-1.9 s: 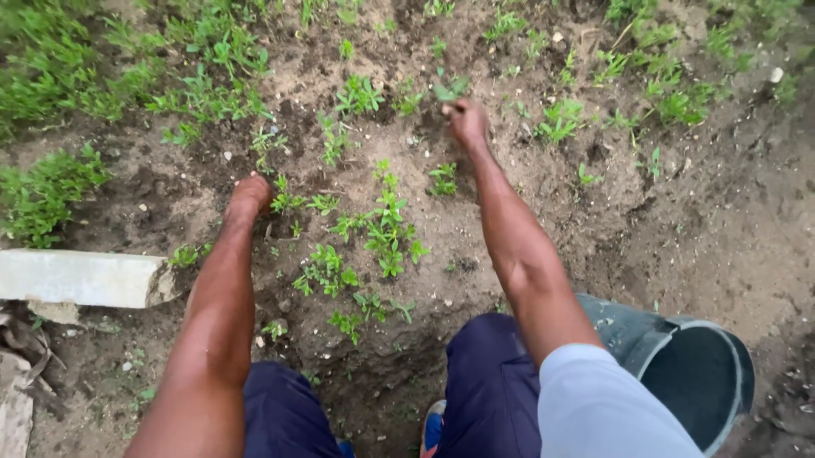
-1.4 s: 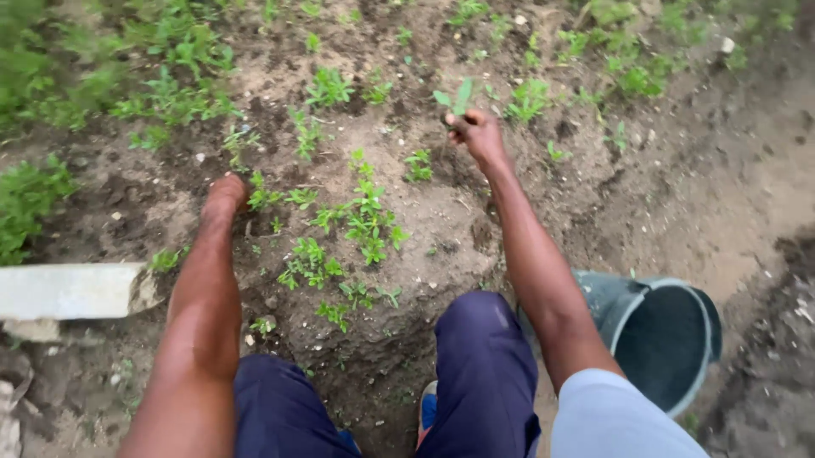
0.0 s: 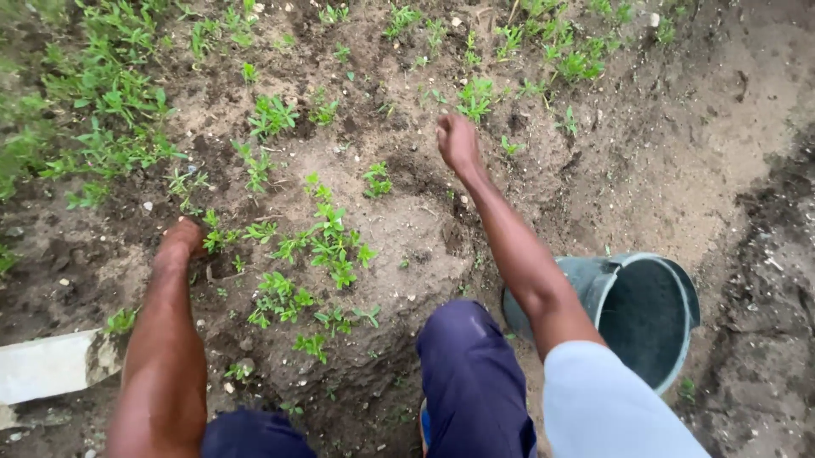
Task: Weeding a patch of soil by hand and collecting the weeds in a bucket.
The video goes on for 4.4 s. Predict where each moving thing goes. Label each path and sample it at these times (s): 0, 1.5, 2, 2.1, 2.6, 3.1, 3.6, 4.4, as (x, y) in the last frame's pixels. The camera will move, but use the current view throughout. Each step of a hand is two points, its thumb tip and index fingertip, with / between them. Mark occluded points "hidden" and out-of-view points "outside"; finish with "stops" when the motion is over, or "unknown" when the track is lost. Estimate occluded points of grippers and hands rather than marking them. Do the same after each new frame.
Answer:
small bunch of thin weeds: hidden (432, 92) (431, 93) (430, 92) (430, 93) (432, 103) (457, 62) (447, 69)
left hand: (206, 250)/(190, 231) (210, 229)/(204, 230) (214, 231)/(207, 228) (214, 235)/(207, 228) (210, 230)/(205, 224) (209, 215)/(207, 223) (207, 212)/(206, 228) (208, 218)/(209, 234)
right hand: (446, 131)/(440, 126) (442, 93)/(440, 91) (428, 104)/(433, 95) (427, 100)/(433, 92) (432, 100)/(433, 90) (440, 104)/(439, 101) (461, 67)/(462, 54) (452, 66)/(451, 70)

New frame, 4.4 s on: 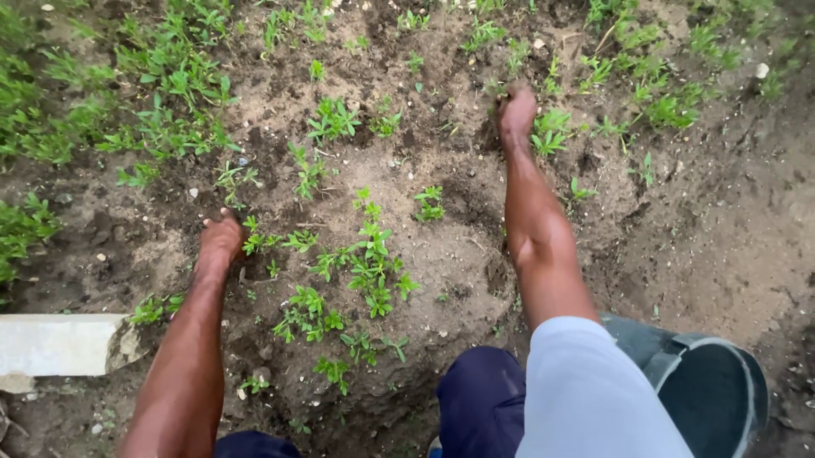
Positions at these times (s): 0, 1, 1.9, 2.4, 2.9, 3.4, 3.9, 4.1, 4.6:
small bunch of thin weeds: (498, 92) (487, 89) (394, 144) (387, 143) (400, 136) (405, 103) (403, 104) (401, 108) (432, 119)
left hand: (228, 210)/(225, 224) (231, 217)/(229, 230) (234, 219)/(222, 207) (236, 222)/(224, 213) (238, 216)/(222, 198) (239, 216)/(228, 210) (239, 211)/(227, 215) (235, 210)/(223, 213) (227, 224)/(219, 215)
right hand: (505, 89)/(503, 93) (489, 93)/(484, 92) (397, 149)/(396, 148) (390, 149)/(391, 143) (405, 138)/(399, 137) (403, 110)/(402, 99) (405, 110)/(399, 102) (403, 114)/(402, 109) (428, 128)/(432, 133)

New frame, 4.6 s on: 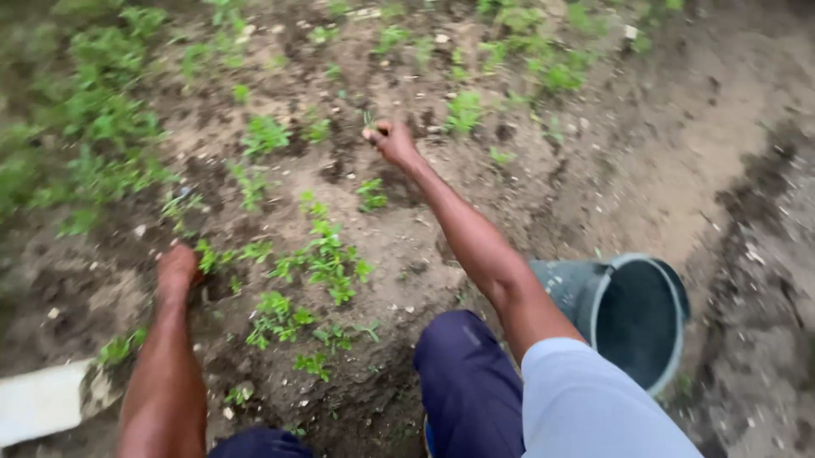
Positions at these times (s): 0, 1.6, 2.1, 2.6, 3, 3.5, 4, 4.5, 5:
gray-green plastic bucket: (619, 316) (619, 316) (574, 336) (537, 353) outside outside outside outside outside
left hand: (197, 264)/(187, 258) (254, 259)/(234, 246) (246, 245)/(241, 242) (216, 271)/(211, 281) (395, 324)/(385, 318) (416, 345)/(421, 348) (447, 346)/(450, 344) (478, 328)/(479, 325) (491, 315)/(493, 311)

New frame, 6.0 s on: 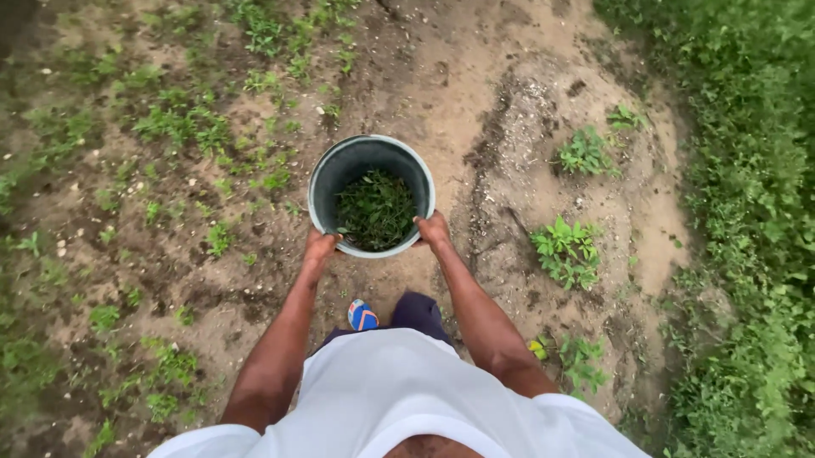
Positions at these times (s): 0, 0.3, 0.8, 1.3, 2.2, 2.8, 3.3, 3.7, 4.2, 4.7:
gray-green plastic bucket: (372, 197) (371, 207) (372, 186) (367, 156) (374, 88) (382, 70) (381, 82) (387, 77) (367, 63) (337, 68)
left hand: (342, 234)/(341, 226) (340, 236)/(337, 228) (350, 219)/(348, 209) (356, 207)/(346, 200) (362, 174)/(361, 164) (370, 160)/(367, 160) (382, 154)/(373, 146) (388, 143)/(381, 132) (386, 138)/(380, 124) (277, 184)/(271, 181)
right hand: (416, 217)/(420, 213) (416, 220)/(420, 219) (425, 206)/(426, 204) (430, 203)/(431, 205) (426, 186)/(428, 185) (432, 174)/(433, 172) (437, 181)/(439, 176) (446, 178)/(455, 171) (435, 164)/(433, 168) (407, 145)/(407, 150)

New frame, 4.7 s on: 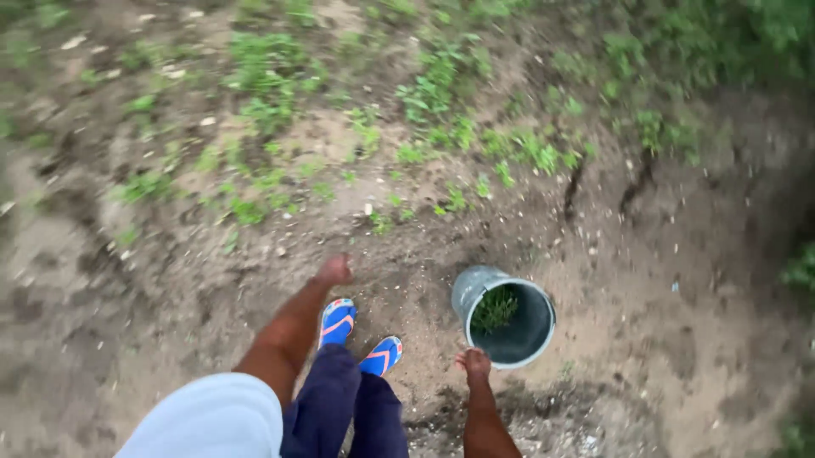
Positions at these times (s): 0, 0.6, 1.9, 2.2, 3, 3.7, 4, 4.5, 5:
gray-green plastic bucket: (504, 318) (420, 248) stops
left hand: (353, 267)/(352, 254) (278, 188)/(257, 170) (257, 193)/(238, 177) (264, 193)/(249, 181) (233, 187)/(215, 183) (228, 181)/(212, 171) (236, 180)/(224, 171) (257, 192)/(239, 172) (261, 195)/(245, 177)
right hand: (471, 343)/(466, 344) (439, 175)/(444, 188) (380, 151)/(376, 147) (368, 144)/(366, 142) (375, 120)/(360, 117) (370, 127)/(378, 128) (375, 131)/(385, 135) (360, 57)/(368, 68) (290, 92)/(289, 94)

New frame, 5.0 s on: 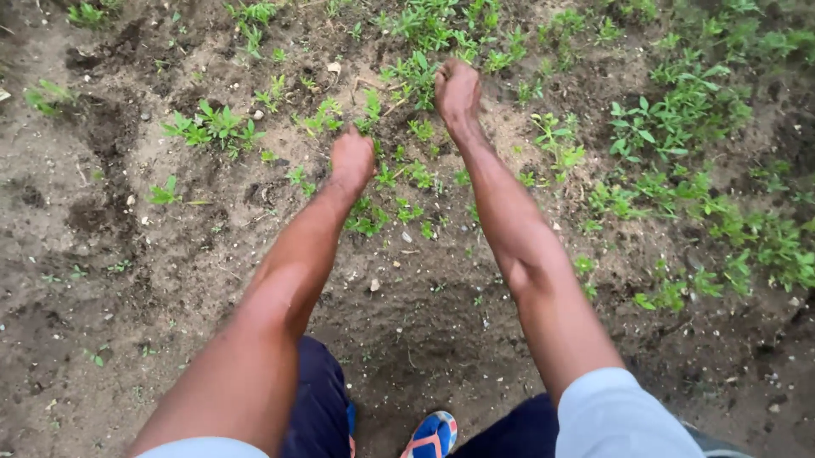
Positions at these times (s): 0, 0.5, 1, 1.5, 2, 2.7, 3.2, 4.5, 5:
small leafy weed sprig: hidden (446, 84) (423, 75) (425, 61) (426, 59) (476, 53) (582, 79) hidden hidden
left hand: (372, 173)/(363, 149) (359, 166)/(357, 153) (365, 165)/(365, 151) (364, 167)/(363, 151) (359, 160)/(359, 148) (347, 167)/(335, 144) (347, 169)/(331, 141) (349, 175)/(356, 161) (334, 181)/(336, 156)
right hand: (445, 77)/(443, 78) (442, 96)/(449, 91) (424, 92)/(417, 82) (420, 81)/(431, 86) (419, 81)/(424, 82) (476, 45)/(471, 34) (588, 100)/(585, 86) (553, 138)/(555, 141) (637, 167)/(631, 173)

